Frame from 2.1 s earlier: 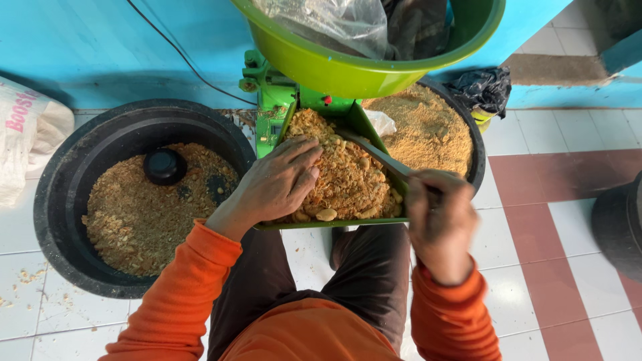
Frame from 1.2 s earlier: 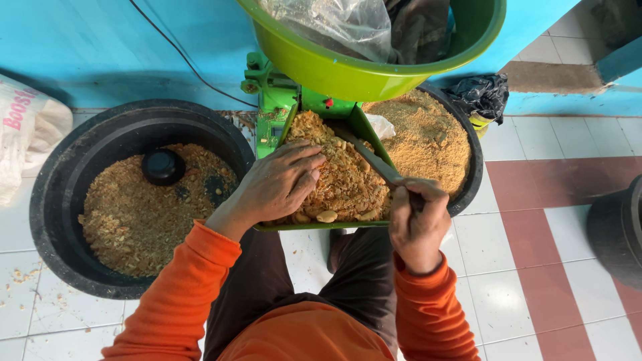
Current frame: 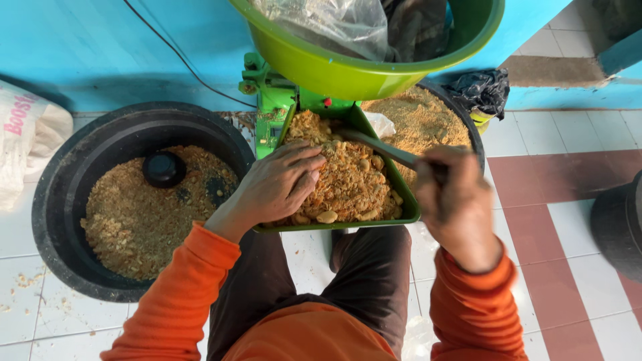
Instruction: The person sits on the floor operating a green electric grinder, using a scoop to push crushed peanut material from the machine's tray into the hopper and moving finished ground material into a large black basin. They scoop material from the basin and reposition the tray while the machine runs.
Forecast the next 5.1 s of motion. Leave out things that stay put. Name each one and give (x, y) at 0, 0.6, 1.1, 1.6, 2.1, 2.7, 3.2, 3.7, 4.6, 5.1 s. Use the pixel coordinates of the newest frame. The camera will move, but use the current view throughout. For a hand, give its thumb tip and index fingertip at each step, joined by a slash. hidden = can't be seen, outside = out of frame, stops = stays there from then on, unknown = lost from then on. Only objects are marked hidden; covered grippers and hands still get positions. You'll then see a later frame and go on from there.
long flat wooden stick: (391, 151) (392, 166) (364, 153) (422, 173) (402, 162) (391, 171) (367, 155) (379, 165) (367, 157) (365, 155)
left hand: (316, 174)/(321, 160) (316, 176)/(321, 160) (318, 177)/(322, 162) (344, 143)/(341, 141) (328, 135)/(333, 138) (303, 157)/(306, 148) (292, 195)/(298, 179) (302, 186)/(310, 170) (318, 171)/(314, 150) (310, 175)/(308, 154)
right hand: (424, 162)/(435, 155) (430, 182)/(441, 183) (382, 179)/(388, 171) (486, 189)/(513, 190) (434, 169)/(443, 159) (415, 184)/(429, 174) (383, 178)/(390, 172) (404, 188)/(413, 182) (384, 183)/(391, 179) (383, 181)/(391, 179)

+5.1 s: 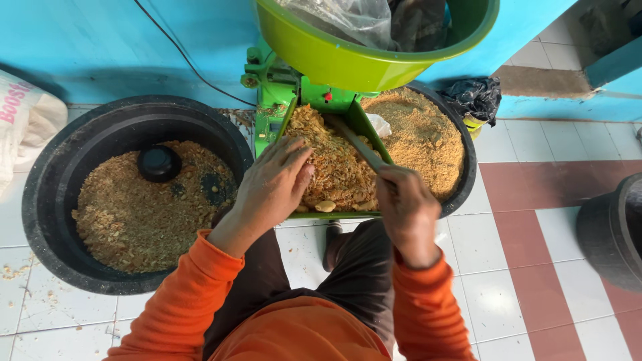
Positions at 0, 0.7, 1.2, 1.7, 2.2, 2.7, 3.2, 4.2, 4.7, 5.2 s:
long flat wooden stick: (363, 149) (398, 157) (387, 159) (388, 162) (380, 153) (392, 162) (367, 153) (393, 141) (368, 150) (403, 152)
left hand: (309, 168)/(307, 148) (310, 170)/(308, 152) (308, 171)/(306, 154) (307, 116)/(304, 122) (311, 114)/(307, 120) (318, 112)/(316, 120) (312, 119)/(309, 114) (313, 167)/(307, 148) stops
right hand: (380, 176)/(388, 174) (442, 175)/(448, 168) (415, 178)/(425, 172) (429, 194)/(438, 187) (408, 172)/(418, 167) (430, 192)/(440, 191) (380, 176)/(386, 170) (432, 148)/(439, 138) (387, 176)/(393, 173) (453, 170)/(471, 171)

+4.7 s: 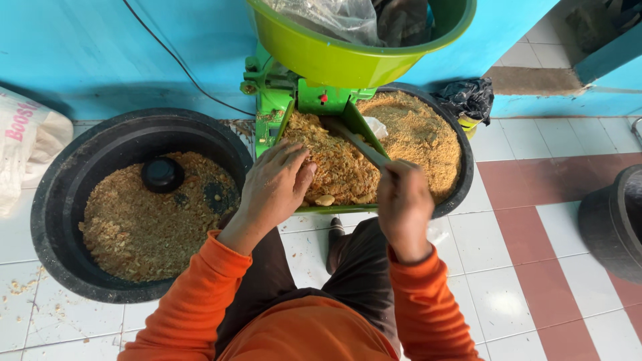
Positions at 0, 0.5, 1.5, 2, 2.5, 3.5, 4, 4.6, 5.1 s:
long flat wooden stick: (365, 148) (398, 147) (367, 146) (397, 156) (337, 136) stops
left hand: (311, 166)/(304, 150) (309, 165)/(304, 148) (309, 167)/(304, 150) (306, 163)/(305, 149) (278, 118)/(301, 112) (178, 294)/(167, 293) unknown
right hand: (384, 171)/(389, 167) (446, 160)/(463, 159) (386, 165)/(396, 161) (449, 196)/(459, 198) (394, 184)/(399, 157) (401, 290)/(399, 287) unknown

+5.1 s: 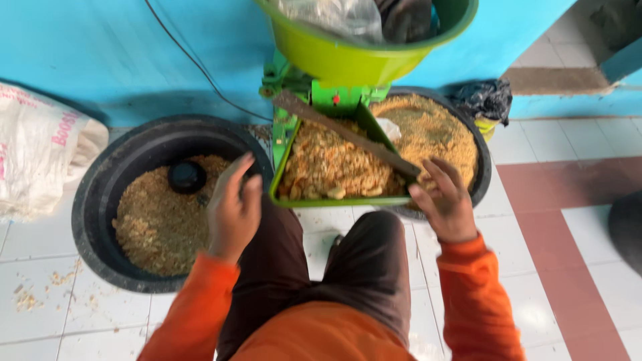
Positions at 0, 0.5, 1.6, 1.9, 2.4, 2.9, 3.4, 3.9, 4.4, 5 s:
long flat wooden stick: (348, 135) (358, 128) (463, 160) (472, 171) (399, 143) (380, 146) (382, 148) (416, 158) (411, 165) (387, 153)
left hand: (254, 183)/(249, 165) (319, 156)/(314, 134) (339, 161)/(334, 166) (320, 147)/(317, 146) (215, 194)/(213, 191) (153, 338)/(147, 335) (294, 193)/(298, 184) (329, 189)/(329, 190) (346, 121)/(335, 126) (313, 162)/(313, 148)
right hand: (416, 191)/(428, 166) (418, 163)/(427, 155) (578, 208)/(593, 205) (572, 206)/(586, 204) (433, 151)/(446, 151) (408, 161)/(416, 159) (410, 161)/(418, 157) (433, 172)/(455, 166) (449, 190)/(467, 188) (408, 171)/(423, 172)

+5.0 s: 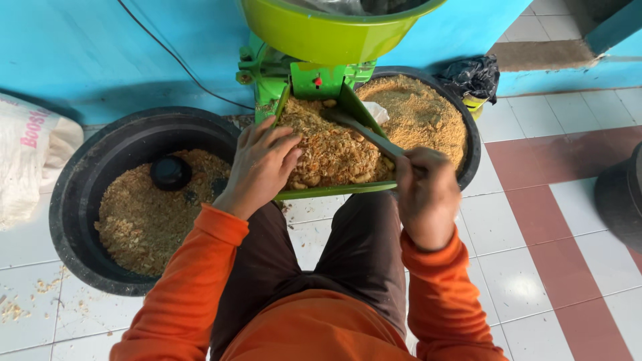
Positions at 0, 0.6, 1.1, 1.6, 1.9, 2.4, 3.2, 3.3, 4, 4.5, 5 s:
long flat wooden stick: (373, 136) (349, 125) (412, 133) (374, 139) (369, 134) (360, 128) (375, 139) (370, 136) (399, 128) (359, 129) (355, 126)
left hand: (298, 151)/(298, 136) (310, 157)/(305, 141) stops
right hand: (397, 155)/(412, 155) (359, 148)/(368, 141) (456, 134)/(472, 133) (407, 152)/(417, 155) (395, 145)/(405, 147) (382, 148)/(391, 148) (400, 157)/(401, 155) (394, 154)/(395, 152) (443, 137)/(449, 139) (375, 147)/(380, 148) (370, 143)/(373, 143)

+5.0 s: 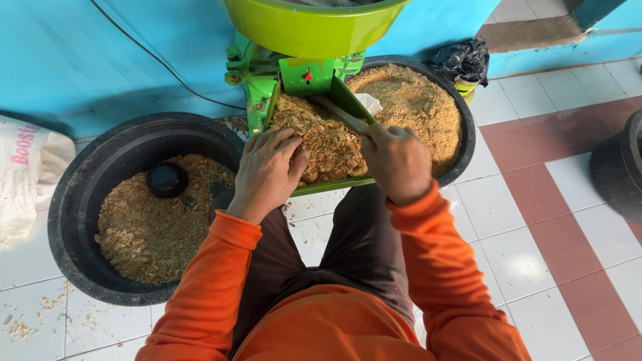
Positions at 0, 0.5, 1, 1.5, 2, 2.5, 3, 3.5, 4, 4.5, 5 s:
long flat wooden stick: (349, 119) (390, 117) (373, 115) (360, 119) (351, 116) (414, 112) (368, 120) (351, 117) (427, 109) (382, 123) (367, 127)
left hand: (305, 154)/(297, 142) (306, 155)/(299, 143) (306, 155)/(299, 142) (305, 155)/(298, 142) (305, 155)/(298, 142) (308, 155)/(301, 141) (308, 155)/(301, 141) (308, 154)/(301, 141) (316, 134)/(318, 122) (324, 157)/(319, 160) (308, 169)/(308, 164)
right hand: (366, 135)/(369, 135) (428, 115)/(444, 124) (394, 116)/(408, 121) (380, 125)/(394, 138) (367, 125)/(378, 131) (450, 84)/(468, 81) (381, 127)/(402, 133) (363, 125)/(377, 130) (472, 90)/(478, 93) (401, 130)/(424, 140) (384, 139)/(400, 146)

